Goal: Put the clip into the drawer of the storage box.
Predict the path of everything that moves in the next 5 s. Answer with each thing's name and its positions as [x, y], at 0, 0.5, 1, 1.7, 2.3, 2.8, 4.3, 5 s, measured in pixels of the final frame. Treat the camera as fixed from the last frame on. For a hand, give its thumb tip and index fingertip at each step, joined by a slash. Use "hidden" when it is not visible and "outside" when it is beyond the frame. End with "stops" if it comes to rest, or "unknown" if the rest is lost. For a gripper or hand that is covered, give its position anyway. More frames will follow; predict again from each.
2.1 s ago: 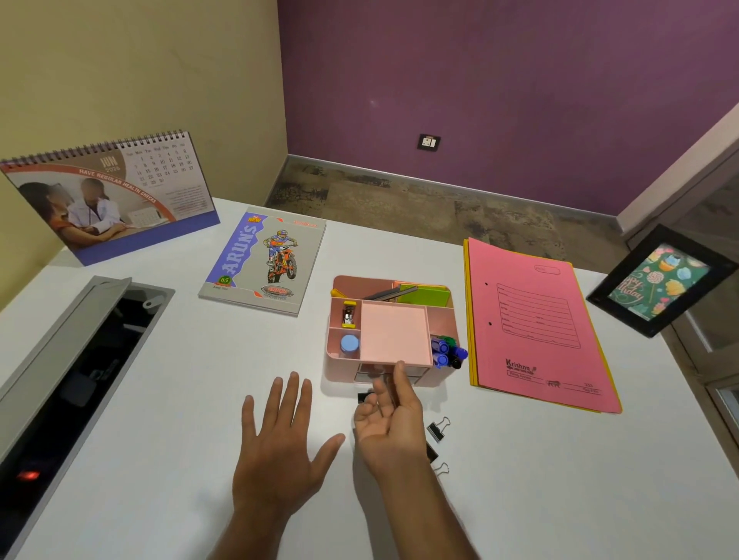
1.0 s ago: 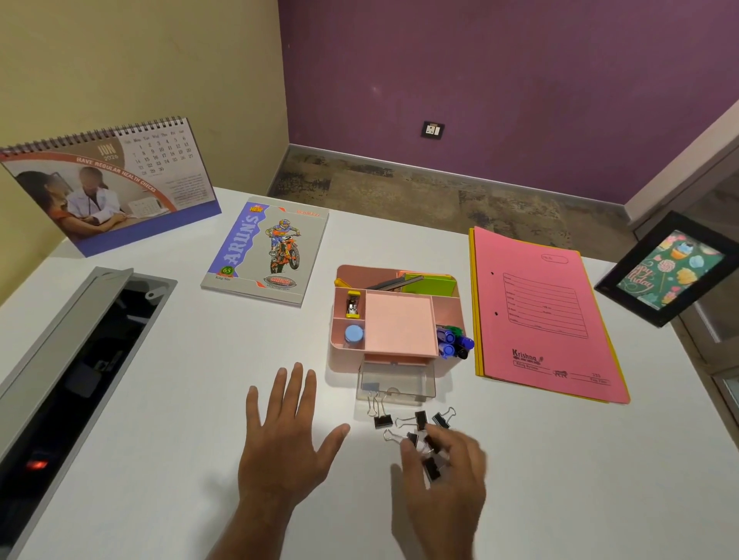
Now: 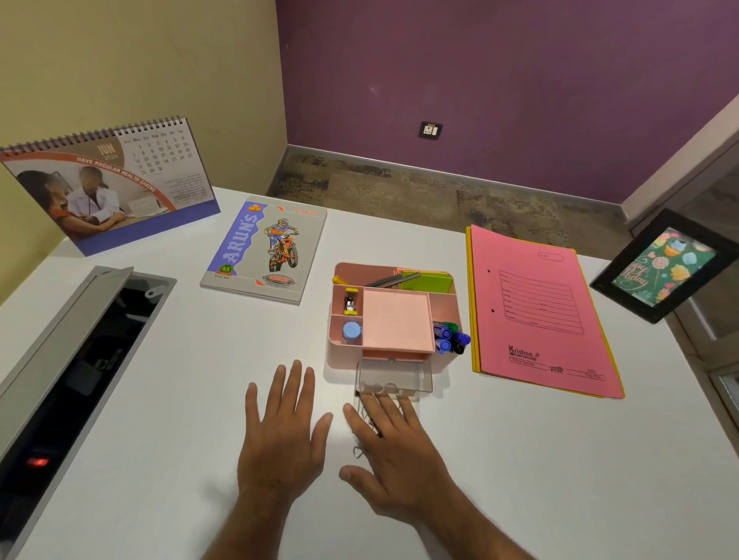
black binder clip: hidden hidden [390, 477] outside [452, 422] [466, 428] hidden hidden
black binder clip: hidden hidden [367, 470] [367, 470] [368, 466] [365, 460] [409, 359] [410, 358]
black binder clip: hidden hidden [400, 471] [413, 481] stops
left hand: [329, 417]/[307, 381] [328, 421]/[321, 395] [327, 457]/[371, 431] [392, 447]/[386, 430] [386, 468]/[361, 458] [368, 467]/[359, 459] [396, 457]/[384, 451] [369, 453]/[376, 462]
right hand: [338, 465]/[344, 408] [344, 505]/[346, 441] [412, 457]/[409, 427] [400, 449]/[394, 439] [412, 384]/[401, 370] [414, 402]/[400, 380] [427, 412]/[412, 389] [431, 463]/[419, 455]

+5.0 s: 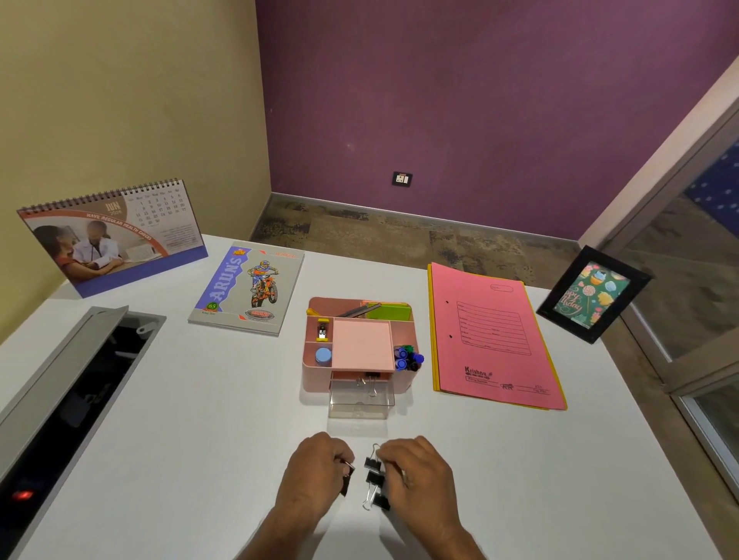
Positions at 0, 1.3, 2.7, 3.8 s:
black binder clip: [350, 469] [371, 391] [368, 395] [368, 395]
black binder clip: [344, 486] [333, 479] [381, 395] [381, 388]
left hand: [339, 465]/[345, 473] [340, 492]/[332, 456] [369, 455]/[360, 431] [371, 464]/[370, 461]
right hand: [393, 469]/[380, 460] [378, 397]/[371, 384] [378, 408]/[381, 390] [389, 406]/[377, 393]

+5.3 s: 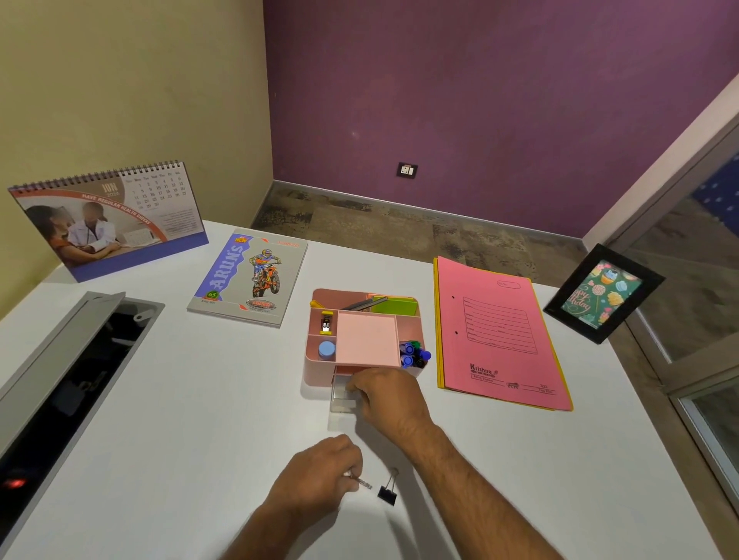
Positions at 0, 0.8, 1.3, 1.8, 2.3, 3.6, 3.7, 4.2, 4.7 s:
black binder clip: [352, 477] [369, 419] [367, 392] [364, 378] hidden hidden hidden hidden hidden
black binder clip: [387, 495] [387, 495] [384, 492] [378, 488] [385, 453] [368, 378] [374, 378] [384, 385] [384, 387]
left hand: [360, 476]/[355, 469] [385, 430]/[367, 408] [407, 515]/[378, 483] [382, 485]/[378, 473] [402, 470]/[388, 450] [341, 467]/[316, 421] [342, 466]/[316, 422] [342, 462]/[316, 423] [342, 460]/[316, 425]
right hand: [359, 390]/[347, 379] [388, 414]/[379, 401] [370, 394]/[359, 383] [385, 386]/[369, 374] [402, 440]/[400, 432] [389, 398]/[368, 376] [394, 411]/[377, 381] [390, 415]/[382, 380] [361, 411]/[401, 394]

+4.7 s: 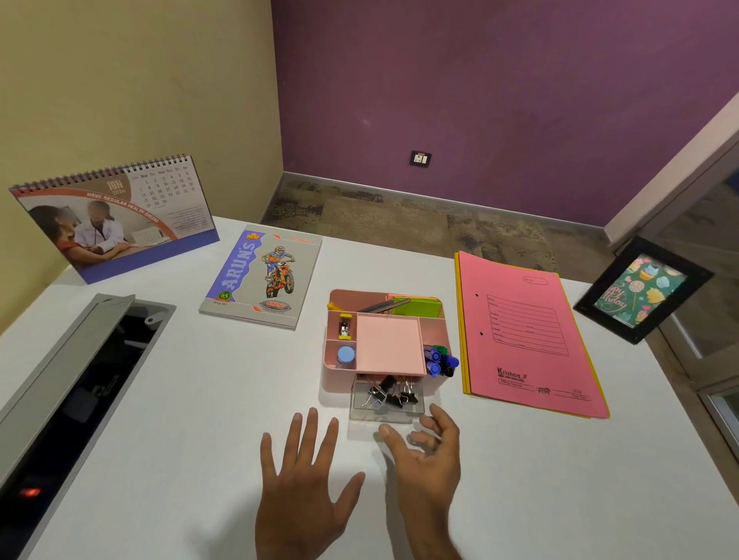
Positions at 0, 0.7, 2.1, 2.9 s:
pink desk organizer box: [387, 343] [387, 343] [404, 296] [402, 265]
clear plastic drawer: [387, 400] [380, 384] [401, 326] [401, 326]
left hand: [365, 475]/[336, 435] [365, 471]/[335, 434] [359, 292]/[349, 278] [360, 258]/[362, 253]
right hand: [385, 424]/[428, 405] [403, 384]/[420, 390] [463, 323]/[461, 312] [449, 278]/[448, 273]

